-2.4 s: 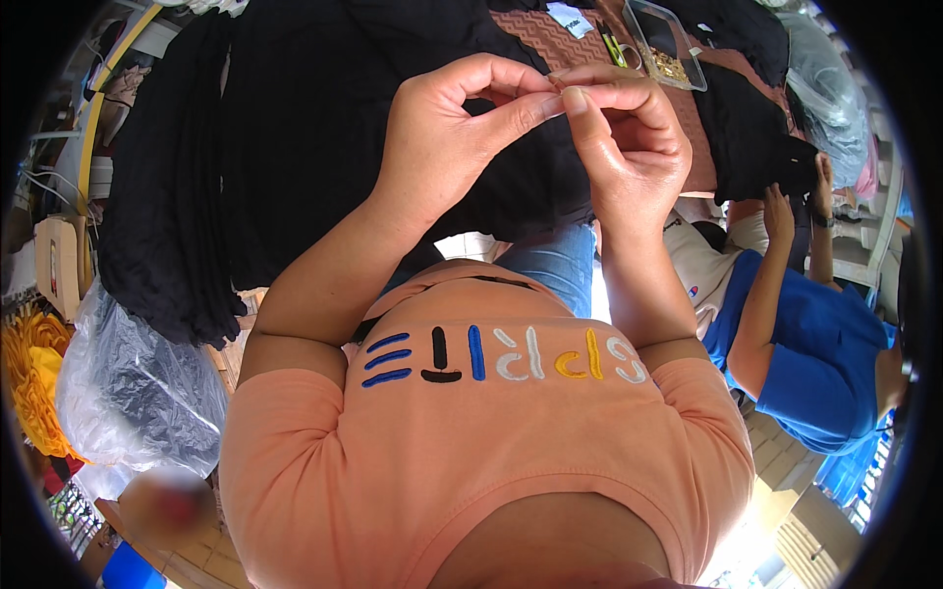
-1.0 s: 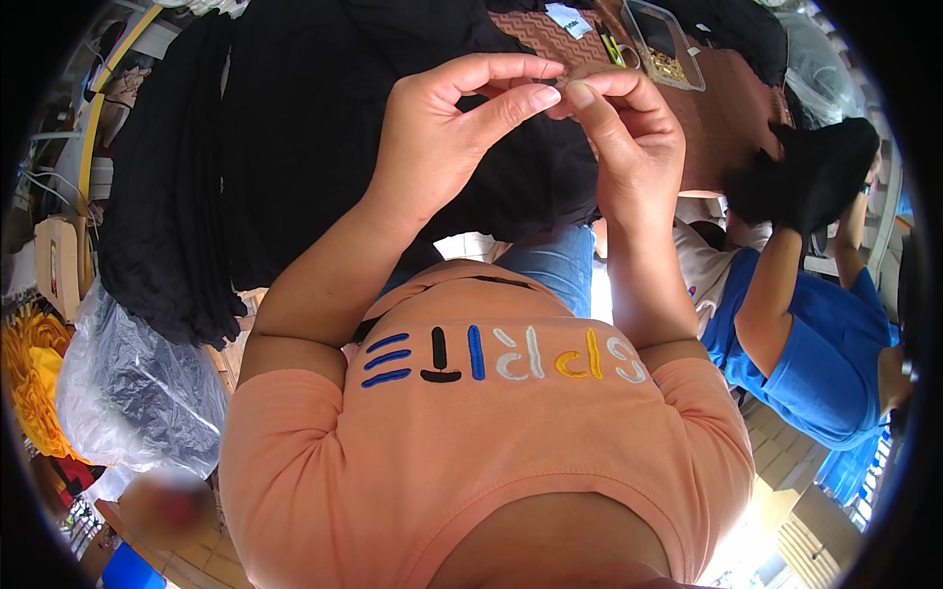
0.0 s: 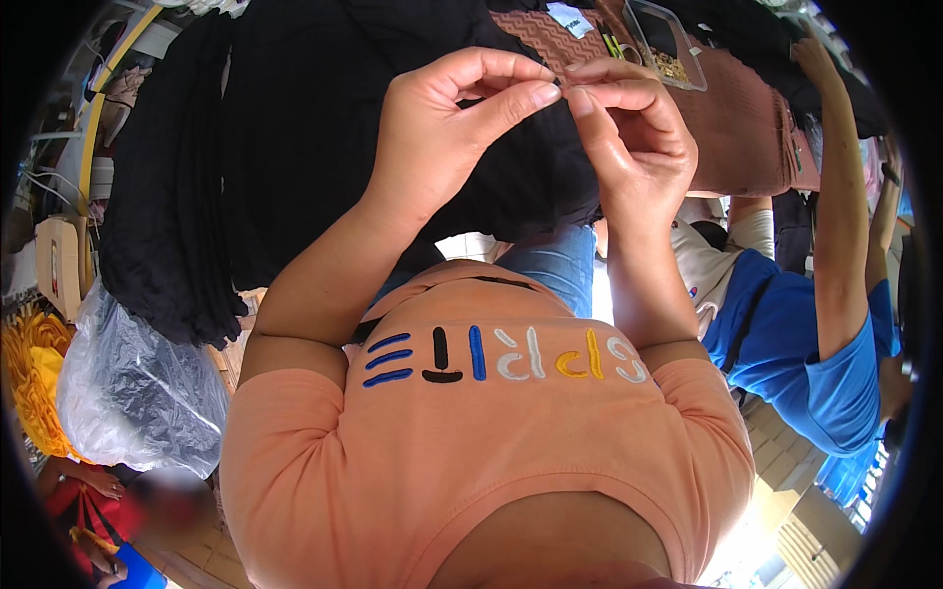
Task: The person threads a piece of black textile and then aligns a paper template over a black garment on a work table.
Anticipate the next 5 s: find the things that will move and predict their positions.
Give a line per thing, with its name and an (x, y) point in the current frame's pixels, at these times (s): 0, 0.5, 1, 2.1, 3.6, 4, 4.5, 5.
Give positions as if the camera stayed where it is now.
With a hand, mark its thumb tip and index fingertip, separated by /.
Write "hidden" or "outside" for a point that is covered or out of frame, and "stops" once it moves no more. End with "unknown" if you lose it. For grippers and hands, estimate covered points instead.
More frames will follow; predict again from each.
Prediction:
sewing needle: (561, 84) hidden hidden hidden (542, 148) (523, 127) hidden hidden
black thread: (560, 82) (555, 88) (556, 88) (556, 91) (545, 110) (536, 88) hidden hidden
left hand: (543, 96)/(541, 79) (557, 114)/(547, 89) (556, 113)/(545, 90) (554, 117)/(543, 94) (516, 115)/(522, 101) (516, 91)/(520, 78) (504, 56)/(502, 41) (456, 45)/(486, 50)

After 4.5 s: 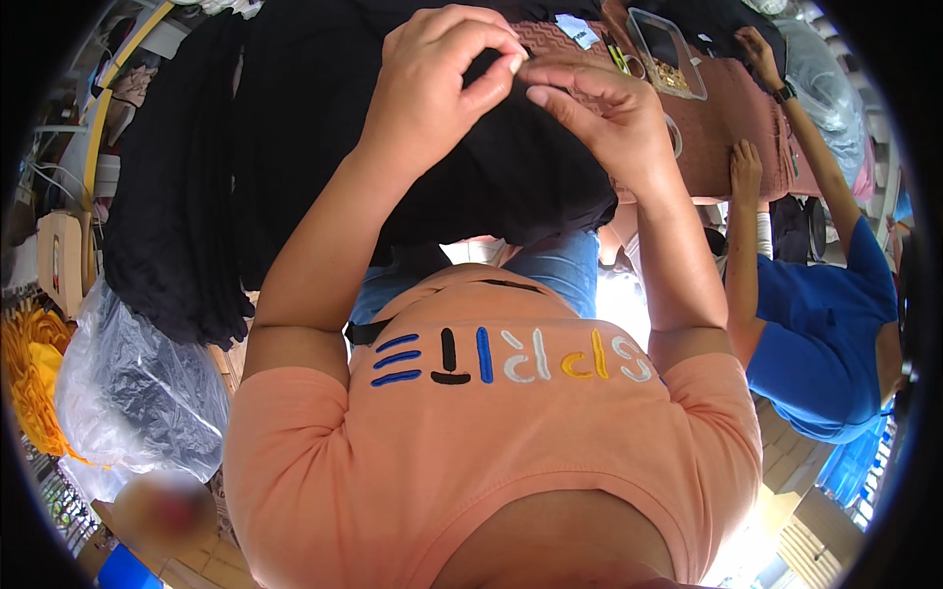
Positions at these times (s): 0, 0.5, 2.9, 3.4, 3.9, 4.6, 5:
left hand: (515, 65)/(514, 51) (469, 54)/(497, 59) (323, 112)/(340, 117) (460, 139)/(455, 131) (472, 114)/(473, 104) (477, 85)/(480, 74) (498, 109)/(506, 100)
right hand: (544, 94)/(530, 74) (547, 46)/(500, 25) (779, 51)/(778, 49) (486, 94)/(466, 125) (495, 149)/(489, 164) (513, 122)/(495, 128) (512, 128)/(492, 134)

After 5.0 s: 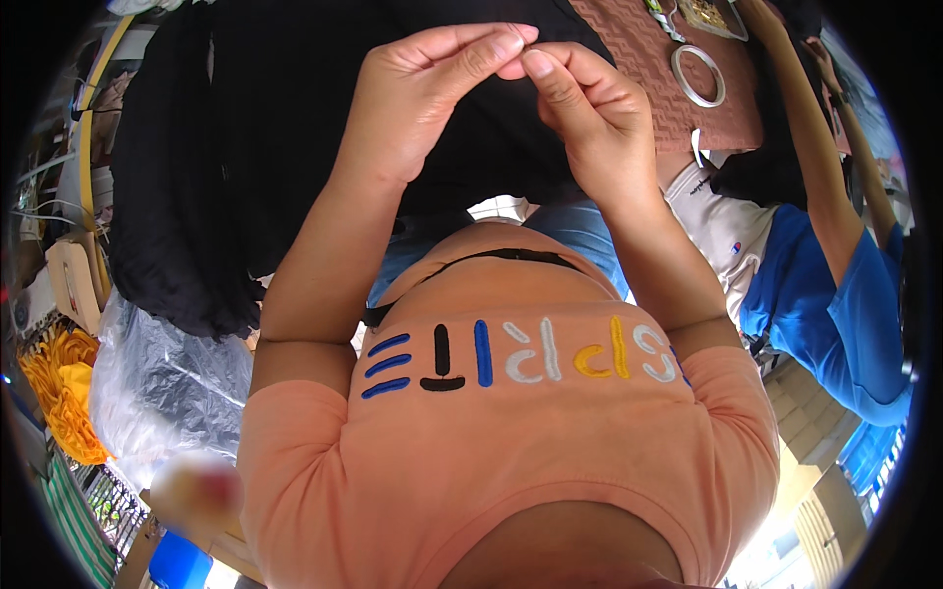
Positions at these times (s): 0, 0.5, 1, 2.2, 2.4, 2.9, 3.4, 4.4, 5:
black thread: hidden hidden hidden (535, 56) (537, 56) hidden hidden hidden (517, 69)
left hand: (512, 43)/(521, 33) (519, 48)/(528, 38) (515, 54)/(524, 42) (516, 59)/(543, 66) (515, 64)/(533, 66) outside (120, 69)/(116, 73) (199, 69)/(210, 40) (495, 73)/(500, 62)
right hand: (533, 65)/(507, 74) (529, 69)/(505, 78) (518, 77)/(509, 88) (545, 49)/(543, 42) (546, 45)/(545, 38) (621, 24)/(598, 38) unknown

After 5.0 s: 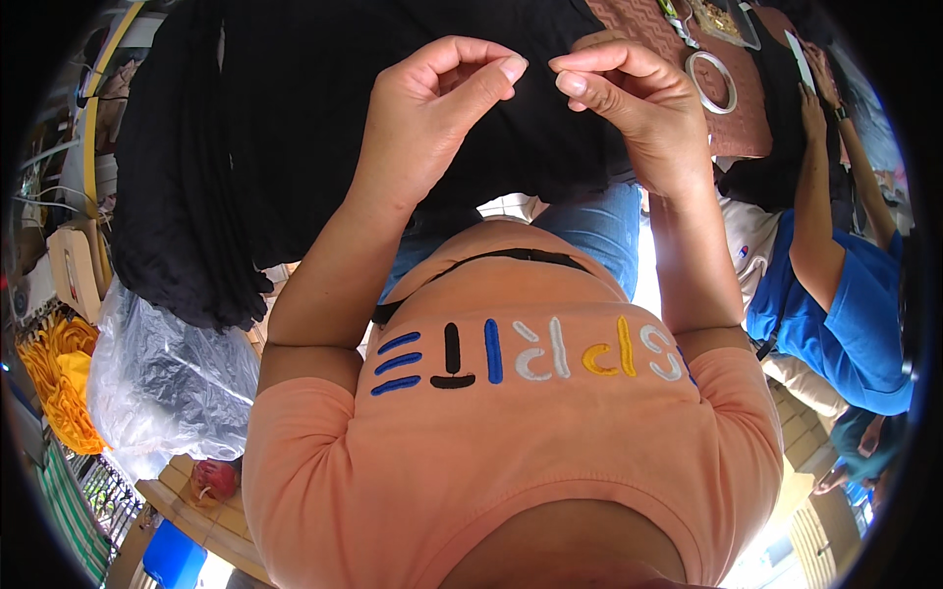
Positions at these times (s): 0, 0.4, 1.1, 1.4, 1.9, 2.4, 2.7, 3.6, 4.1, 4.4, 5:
sewing needle: hidden (541, 70) (533, 57) (533, 53) (548, 49) (552, 42) (500, 22) hidden hidden (518, 11) (576, 39)
black thread: (536, 68) (533, 64) (536, 61) (533, 56) (543, 46) (547, 33) (526, 37) outside outside (535, 33) (572, 47)
left hand: (516, 70)/(519, 60) (517, 68)/(516, 59) (524, 79)/(524, 66) (524, 65)/(512, 51) (536, 70)/(528, 53) (527, 23)/(526, 12) (495, 2)/(502, 0) outside outside (505, 23)/(526, 27) (551, 60)/(566, 58)
right hand: (569, 83)/(560, 65) (555, 85)/(544, 55) (556, 72)/(548, 53) (561, 66)/(550, 52) (571, 64)/(563, 40) (551, 57)/(553, 43) (604, 47)/(565, 71) (643, 21)/(609, 58) (656, 32)/(648, 2) (556, 68)/(577, 1) (604, 25)/(582, 28)

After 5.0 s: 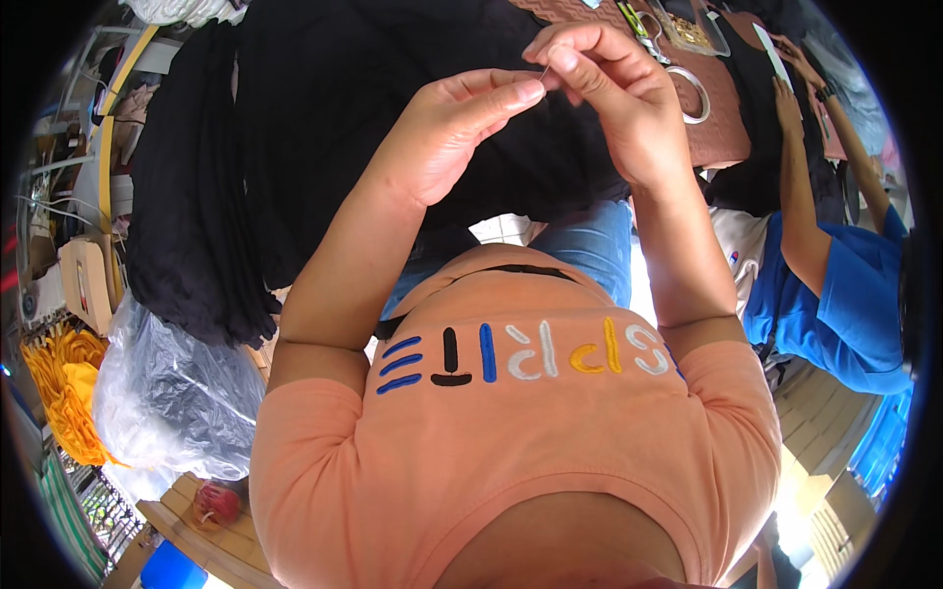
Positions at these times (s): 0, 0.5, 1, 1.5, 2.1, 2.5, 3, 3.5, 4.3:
sewing needle: (545, 69) hidden hidden hidden hidden hidden (588, 86) hidden hidden
black thread: (542, 77) (601, 102) (516, 87) (541, 74) (576, 99) (580, 98) (582, 88) (593, 90) hidden
left hand: (524, 90)/(541, 87) (475, 62)/(498, 75) (546, 52)/(575, 85) (558, 59)/(581, 74) (552, 98)/(566, 91) (533, 134)/(541, 128) (557, 108)/(565, 83) (550, 119)/(569, 127) (274, 7)/outside
right hand: (567, 54)/(549, 59) (703, 136)/(693, 137) (685, 240)/(681, 234) (682, 242)/(681, 235) (615, 128)/(590, 127) (650, 74)/(620, 77) (612, 88)/(587, 101) (671, 57)/(650, 58) (716, 148)/(710, 146)

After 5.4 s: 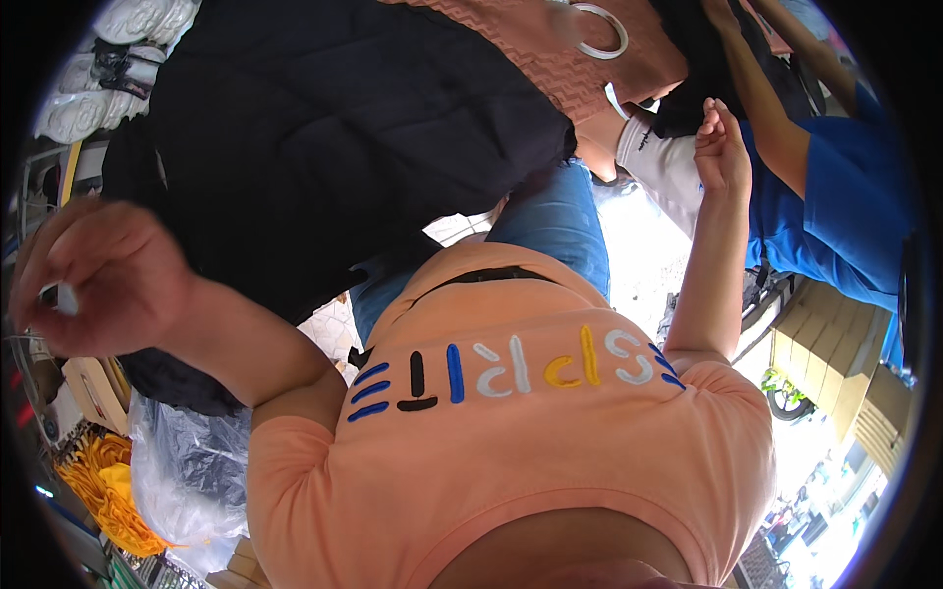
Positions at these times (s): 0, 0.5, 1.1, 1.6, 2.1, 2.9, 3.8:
left hand: (40, 326)/(40, 317) (624, 232)/(646, 207) (430, 100)/(436, 80) (435, 120)/(442, 105) stops
right hand: (719, 109)/(714, 104) (681, 100)/(681, 93) (649, 100)/(646, 91) (643, 100)/(643, 99) (644, 102)/(643, 102) (642, 101)/(641, 105) (609, 43)/(610, 35)

